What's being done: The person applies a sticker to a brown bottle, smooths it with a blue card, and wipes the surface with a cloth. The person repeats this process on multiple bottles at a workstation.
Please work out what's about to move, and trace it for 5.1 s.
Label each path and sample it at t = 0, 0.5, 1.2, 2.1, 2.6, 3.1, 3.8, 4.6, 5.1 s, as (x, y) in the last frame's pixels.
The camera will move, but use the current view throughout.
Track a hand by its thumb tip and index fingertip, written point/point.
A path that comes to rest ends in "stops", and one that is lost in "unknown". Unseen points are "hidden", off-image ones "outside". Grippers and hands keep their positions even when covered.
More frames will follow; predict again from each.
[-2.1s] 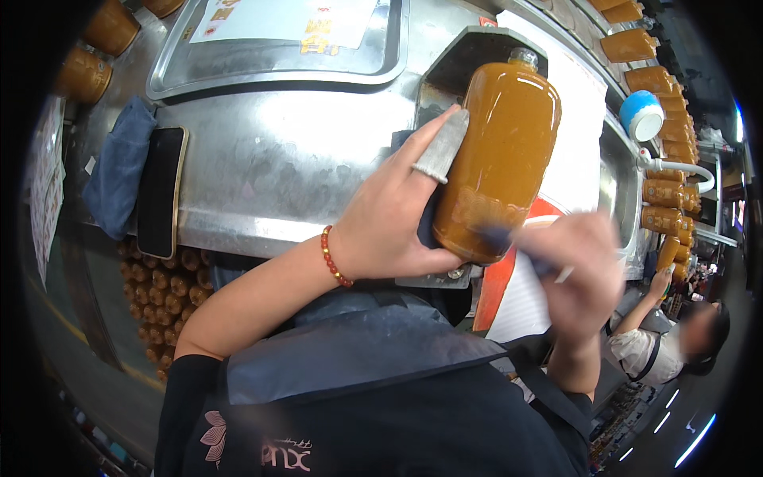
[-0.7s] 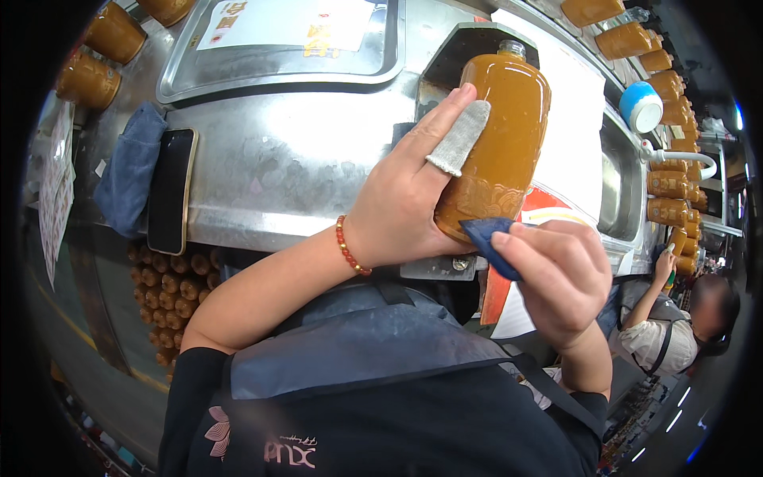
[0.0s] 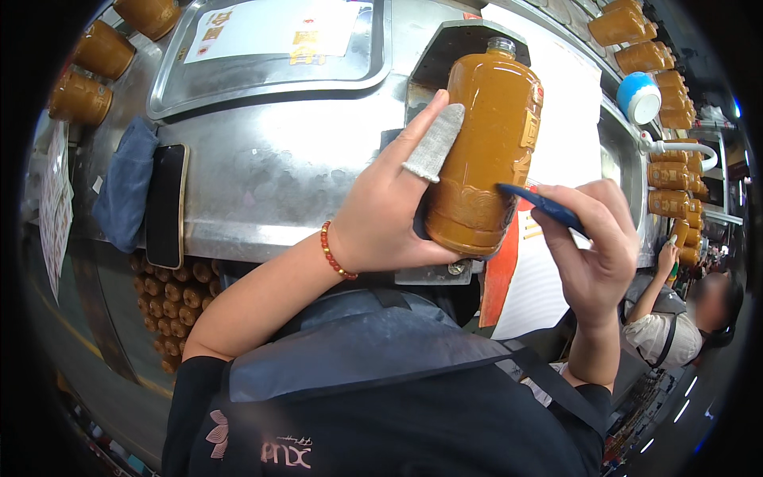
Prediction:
blue card: (542, 206) (560, 206) (539, 240) (502, 258) (524, 247) (534, 261) (535, 270) (528, 274) (526, 275)
left hand: (466, 240)/(461, 176) (449, 243)/(462, 120) (489, 242)/(441, 145) (451, 240)/(449, 111) (453, 236)/(452, 109) (480, 244)/(453, 113) (484, 224)/(460, 123) (489, 242)/(460, 144) (484, 232)/(460, 147)
right hand: (529, 233)/(531, 204) (541, 222)/(552, 200) (520, 251)/(542, 232) (504, 280)/(502, 263) (520, 238)/(525, 229) (542, 258)/(549, 241) (542, 270)/(550, 253) (534, 271)/(538, 259) (530, 271)/(534, 259)

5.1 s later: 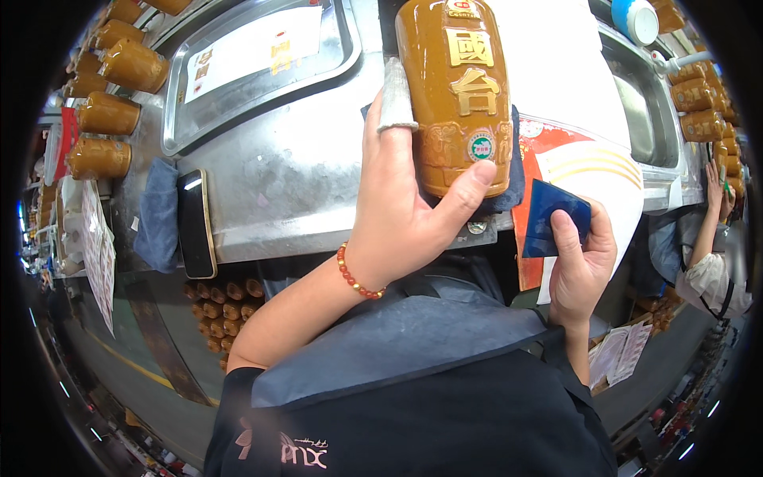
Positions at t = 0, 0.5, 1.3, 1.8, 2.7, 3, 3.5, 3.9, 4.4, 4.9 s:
left hand: (486, 176)/(434, 95) (477, 188)/(426, 97) (462, 180)/(416, 93) (465, 180)/(416, 93) (482, 197)/(422, 80) (480, 179)/(432, 71) (471, 199)/(438, 100) (479, 187)/(443, 100) (472, 199)/(439, 116) (472, 176)/(431, 73)

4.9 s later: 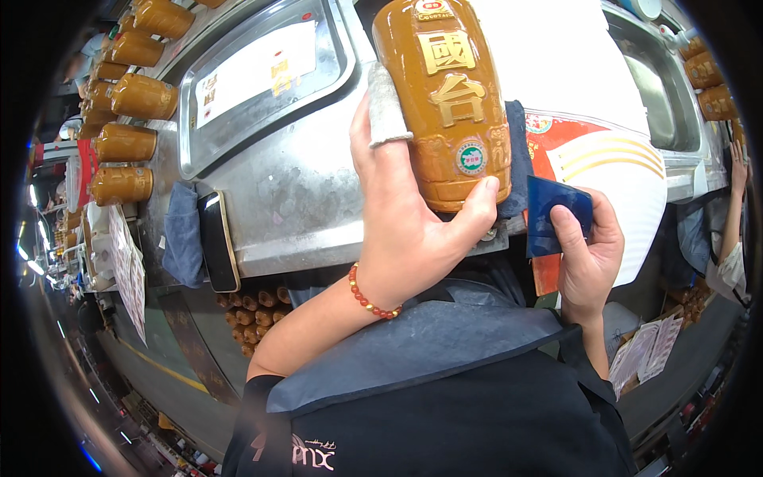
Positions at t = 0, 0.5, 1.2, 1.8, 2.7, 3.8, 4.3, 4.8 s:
blue card: (558, 218) (557, 219) (556, 218) (552, 216) (557, 215) (560, 215) (558, 216) (546, 194)
left hand: (474, 182)/(414, 82) (477, 195)/(422, 104) (464, 192)/(400, 94) (477, 192)/(403, 97) (452, 185)/(394, 98) (448, 193)/(396, 107) (458, 203)/(404, 103) (485, 220)/(415, 101)

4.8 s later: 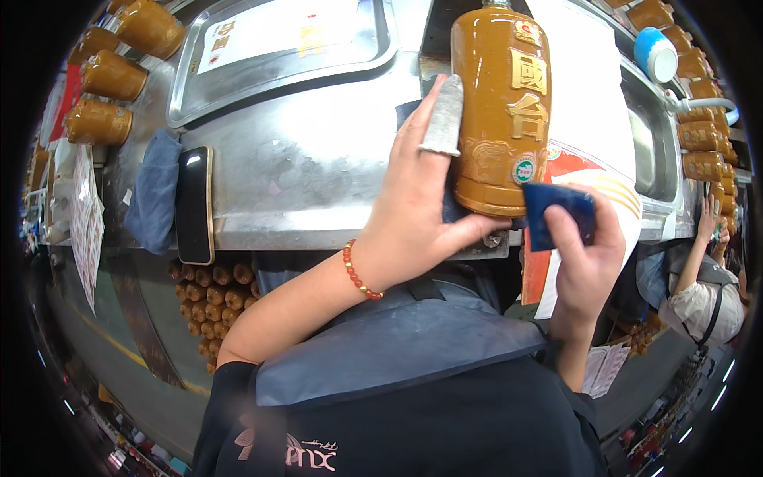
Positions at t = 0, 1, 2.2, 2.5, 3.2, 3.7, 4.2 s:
blue card: (556, 215) (580, 212) (548, 229) (533, 205) (517, 216) (529, 179) (591, 129)
left hand: (499, 228)/(468, 103) (486, 200)/(455, 96) (506, 212)/(477, 155) (510, 217)/(475, 92) (504, 202)/(474, 112) (504, 200)/(486, 123) (510, 202)/(493, 97)
right hand: (547, 212)/(561, 185) (562, 215)/(584, 195) (545, 255)/(540, 213) (547, 217)/(543, 188) (542, 243)/(515, 209) (564, 195)/(541, 166) (584, 146)/(575, 110)

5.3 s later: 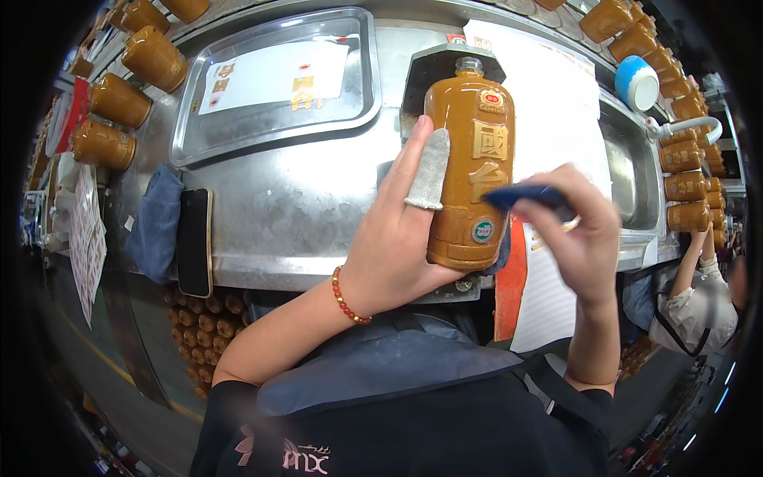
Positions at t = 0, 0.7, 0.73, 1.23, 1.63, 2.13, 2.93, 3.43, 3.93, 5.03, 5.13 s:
brown bottle with gold characters: (470, 167) (471, 168) (470, 168) (466, 168) (452, 164) (443, 164) (442, 164) (442, 162) (465, 167) (474, 169) (474, 169)
blue card: (527, 199) (531, 190) (558, 176) (535, 255) (515, 261) (519, 227) (522, 233) (514, 222) (494, 242) (517, 240) (510, 245)
left hand: (478, 255)/(467, 144) (482, 254)/(468, 161) (482, 254)/(468, 159) (469, 261)/(456, 151) (447, 257)/(424, 144) (442, 261)/(411, 154) (433, 257)/(434, 162) (420, 261)/(427, 150) (442, 69)/(471, 88) (519, 61)/(495, 81) (512, 65)/(489, 81)
right hand: (522, 214)/(522, 193) (521, 224)/(517, 205) (536, 203)/(537, 183) (522, 249)/(534, 239) (507, 253)/(520, 237) (518, 219)/(522, 207) (522, 223)/(527, 211) (521, 217)/(523, 203) (521, 223)/(521, 202) (518, 250)/(508, 230) (519, 251)/(509, 231)

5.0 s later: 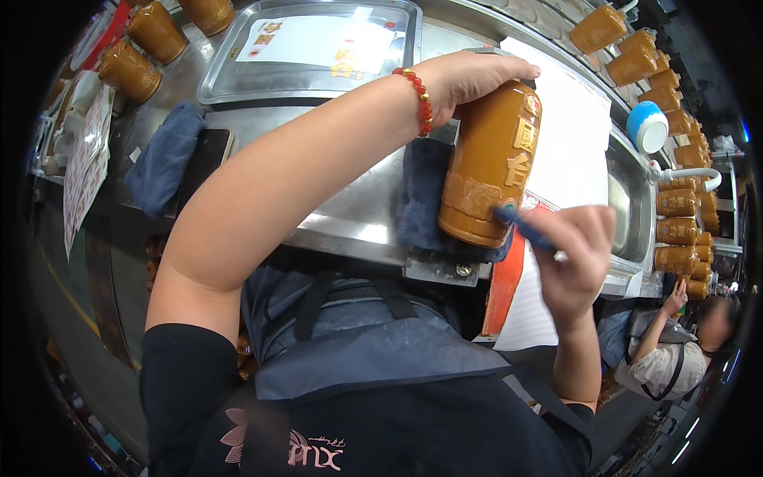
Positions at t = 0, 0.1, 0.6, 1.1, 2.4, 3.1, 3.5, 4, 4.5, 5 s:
brown bottle with gold characters: (491, 162) (490, 163) (488, 162) (501, 160) (232, 419) (262, 403) (266, 398) hidden hidden hidden
blue card: (525, 228) (517, 232) (510, 242) (560, 201) hidden hidden (644, 147) (681, 160) (620, 62) (678, 170)
plain brown bottle: hidden hidden hidden hidden hidden hidden hidden (601, 31) (609, 59) (671, 143)
left hand: (549, 74)/(522, 90) (542, 77)/(517, 89) (521, 74)/(514, 88) (537, 78)/(528, 92) (221, 424)/(219, 430) (257, 406)/(260, 413) (268, 400)/(267, 407) (192, 399)/(192, 386) (96, 282)/(120, 244) (626, 183)/(623, 152)
right hand: (523, 239)/(519, 215) (523, 241)/(519, 216) (529, 242)/(526, 218) (552, 220)/(553, 195) (531, 185)/(537, 154) (590, 142)/(596, 115) (658, 150)/(657, 134) (680, 134)/(674, 137) (621, 44)/(629, 46) (682, 133)/(681, 131)

